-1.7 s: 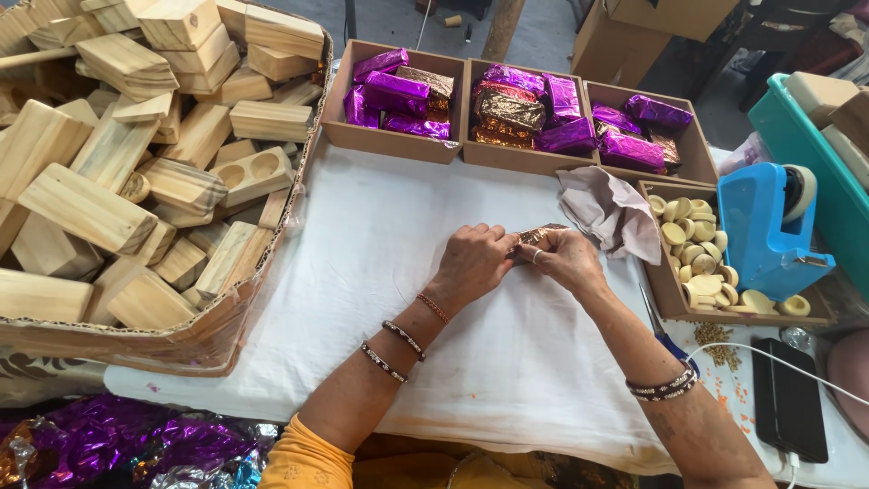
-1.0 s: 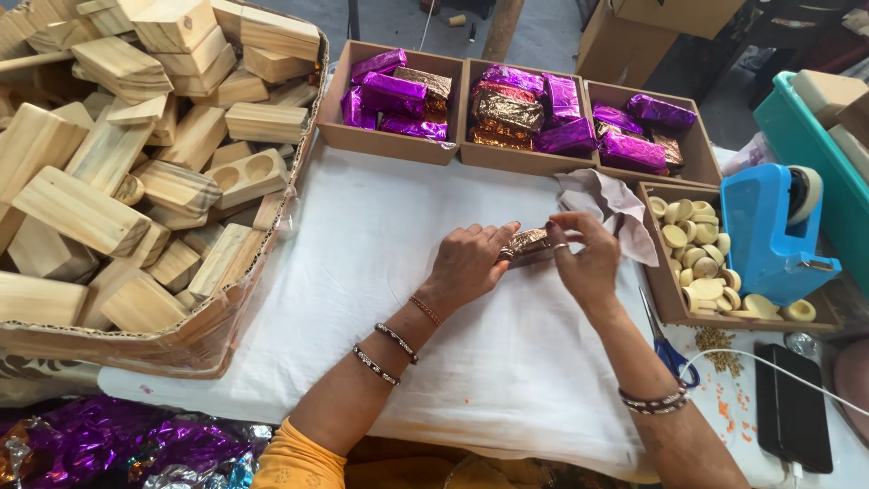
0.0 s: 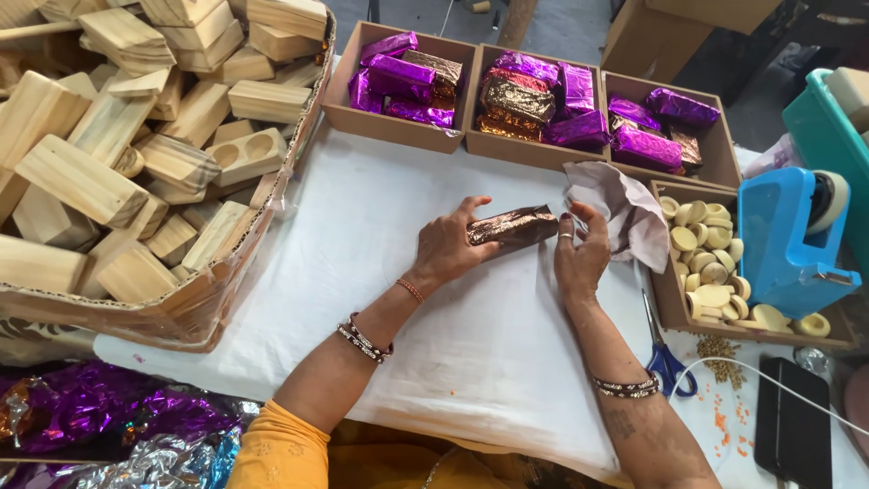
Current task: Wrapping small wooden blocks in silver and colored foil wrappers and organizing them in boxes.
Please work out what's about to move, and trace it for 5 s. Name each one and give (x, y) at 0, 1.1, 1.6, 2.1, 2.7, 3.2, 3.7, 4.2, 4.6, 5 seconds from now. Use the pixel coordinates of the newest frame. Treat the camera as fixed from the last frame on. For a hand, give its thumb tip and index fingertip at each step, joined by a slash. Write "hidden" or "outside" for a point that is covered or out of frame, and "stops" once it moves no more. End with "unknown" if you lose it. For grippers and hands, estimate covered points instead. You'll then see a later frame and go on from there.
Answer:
copper foil-wrapped wooden block: (512, 228) (530, 219) (538, 227) (529, 222) (525, 224) (519, 230) (513, 231) (511, 237) (516, 237) (512, 228)
left hand: (496, 247)/(488, 199) (514, 248)/(498, 196) (507, 230)/(511, 221) (503, 250)/(501, 211) (498, 245)/(500, 209) (498, 250)/(496, 219) (501, 251)/(506, 215) (506, 252)/(512, 219) (502, 248)/(504, 228) (497, 246)/(499, 226)
right hand: (566, 214)/(573, 206) (543, 231)/(526, 218) (561, 220)/(540, 213) (524, 241)/(544, 220) (547, 226)/(545, 210) (536, 237)/(539, 234) (525, 237)/(526, 221) (521, 243)/(522, 233) (537, 237)/(533, 225) (533, 247)/(529, 227)

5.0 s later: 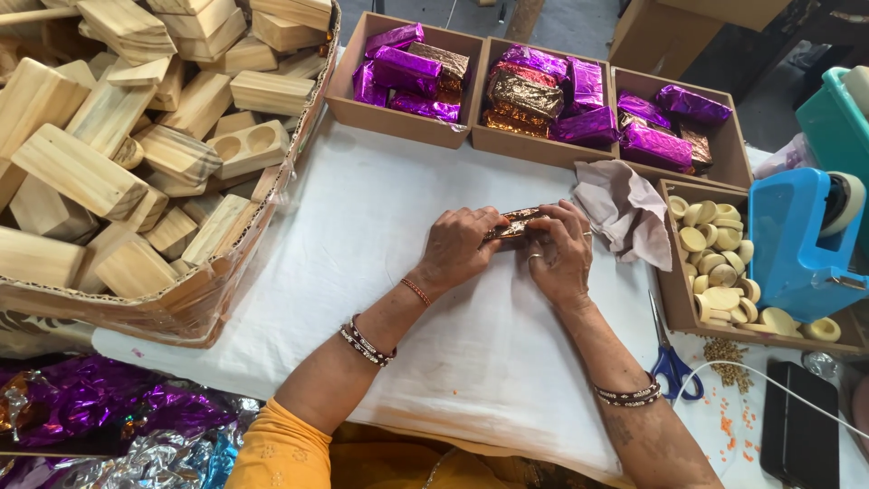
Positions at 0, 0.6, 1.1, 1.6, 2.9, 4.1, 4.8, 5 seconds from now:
left hand: (500, 243)/(502, 224) (505, 247)/(509, 206) (506, 248)/(507, 214) (508, 254)/(517, 219) (504, 250)/(515, 228) (477, 231)/(487, 203) (486, 241)/(491, 226) (487, 241)/(491, 225)
right hand: (537, 245)/(533, 225) (522, 238)/(528, 214) (522, 241)/(528, 217) (523, 241)/(524, 224) (529, 235)/(531, 231) (548, 227)/(550, 226) (589, 216)/(589, 217) (587, 220)/(586, 219)

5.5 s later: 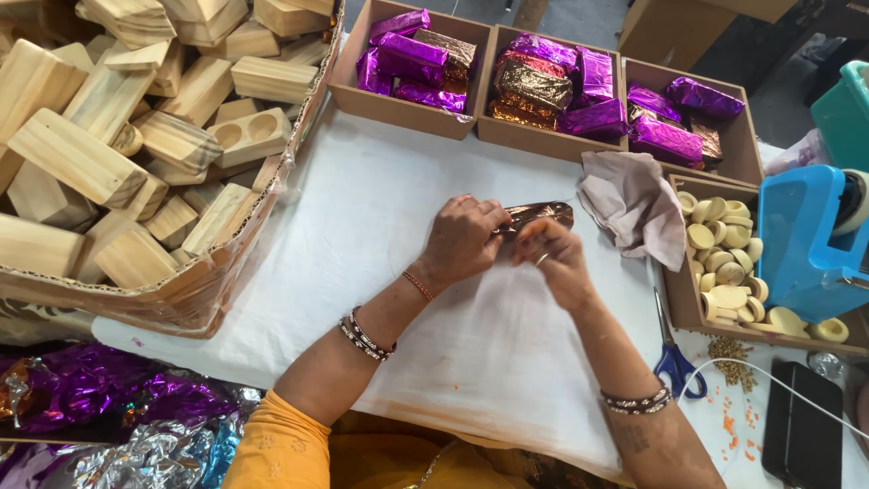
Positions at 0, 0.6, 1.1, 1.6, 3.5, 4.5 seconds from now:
left hand: (499, 237)/(504, 220) (509, 240)/(506, 224) (501, 238)/(508, 206) (499, 241)/(508, 204) (518, 237)/(519, 216) (509, 241)/(511, 218)
right hand: (524, 246)/(522, 239) (493, 250)/(496, 246) (554, 220)/(559, 218) (546, 230)/(551, 205) unknown

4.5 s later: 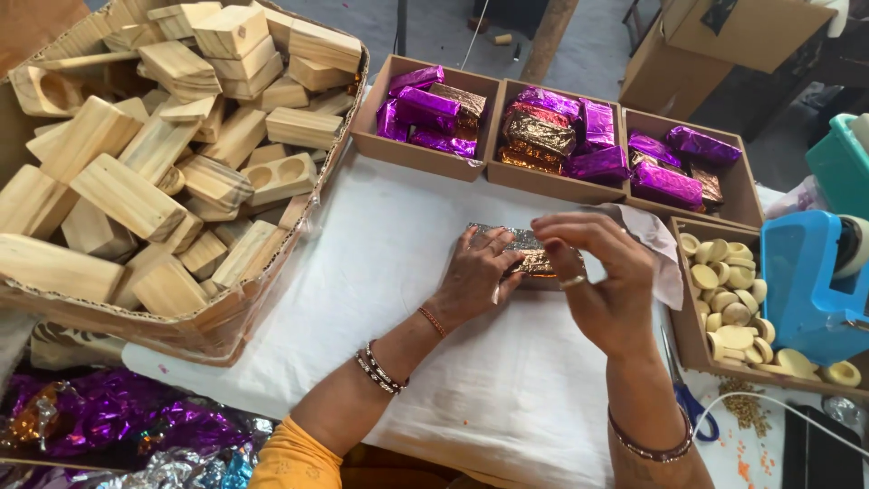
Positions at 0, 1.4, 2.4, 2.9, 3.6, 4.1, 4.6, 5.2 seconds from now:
copper foil-wrapped wooden block: (527, 259) (535, 271) (532, 269) (529, 270) (540, 273) (540, 273) (537, 263) (528, 263)
right hand: (552, 240)/(544, 232) (528, 248)/(526, 219) (548, 259)/(542, 247) (547, 265)/(541, 254) (576, 255)/(571, 235) (570, 265)/(564, 255) (566, 257)/(571, 234) (545, 276)/(533, 253)

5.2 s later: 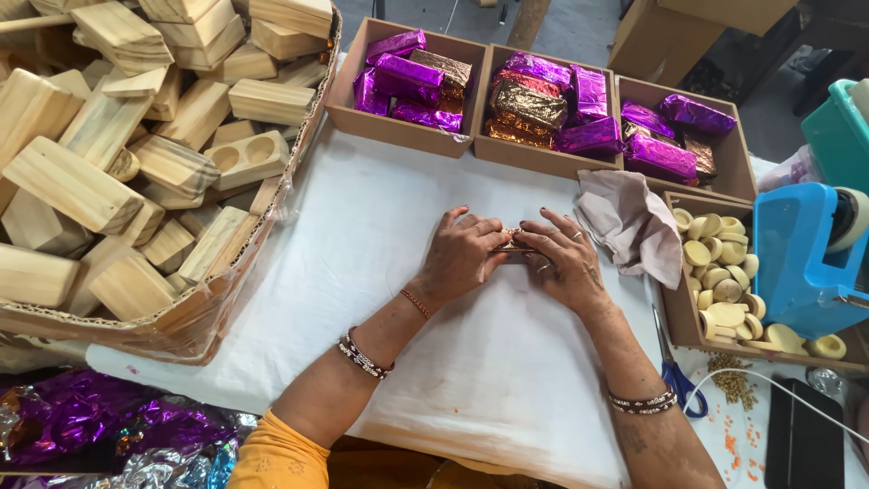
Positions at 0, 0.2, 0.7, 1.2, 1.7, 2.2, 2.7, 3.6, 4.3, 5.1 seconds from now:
copper foil-wrapped wooden block: (515, 246) (516, 246) (528, 246) (524, 246) (524, 248) (535, 273) (535, 272) (540, 272) (534, 271) (527, 276)
left hand: (506, 259)/(508, 235) (504, 257)/(507, 238) (505, 250)/(503, 240) (505, 255)/(508, 238) (508, 261)/(510, 245) (528, 287)/(529, 272) (528, 285)/(533, 256) (527, 288)/(529, 266) (528, 285)/(528, 268) (525, 282)/(526, 257)
right hand: (532, 258)/(519, 235) (526, 262)/(520, 236) (478, 285)/(487, 270) (541, 237)/(542, 231) (544, 232)/(546, 228) (551, 229)/(554, 226) (538, 245)/(536, 241) (563, 237)/(566, 236) (542, 256)/(542, 250) (537, 285)/(536, 276)

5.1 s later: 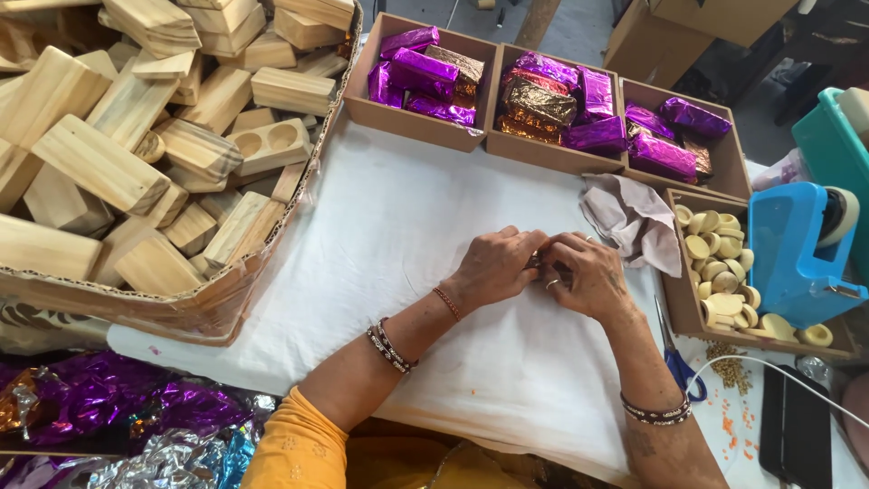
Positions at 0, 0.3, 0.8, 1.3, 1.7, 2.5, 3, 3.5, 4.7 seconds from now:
left hand: (537, 270)/(540, 245) (538, 271)/(540, 244) (538, 271)/(533, 255) (539, 274)/(534, 258) (538, 274)/(529, 260) (539, 274)/(548, 247) (544, 275)/(544, 251) (542, 271)/(547, 245) (546, 262)/(541, 240)
right hand: (549, 273)/(549, 264) (549, 275)/(547, 257) (557, 256)/(556, 251) (562, 236)/(563, 237) (575, 225)/(578, 224) (558, 237)/(558, 234) (556, 236)/(557, 234) (565, 229)/(561, 227) (553, 235)/(555, 231)

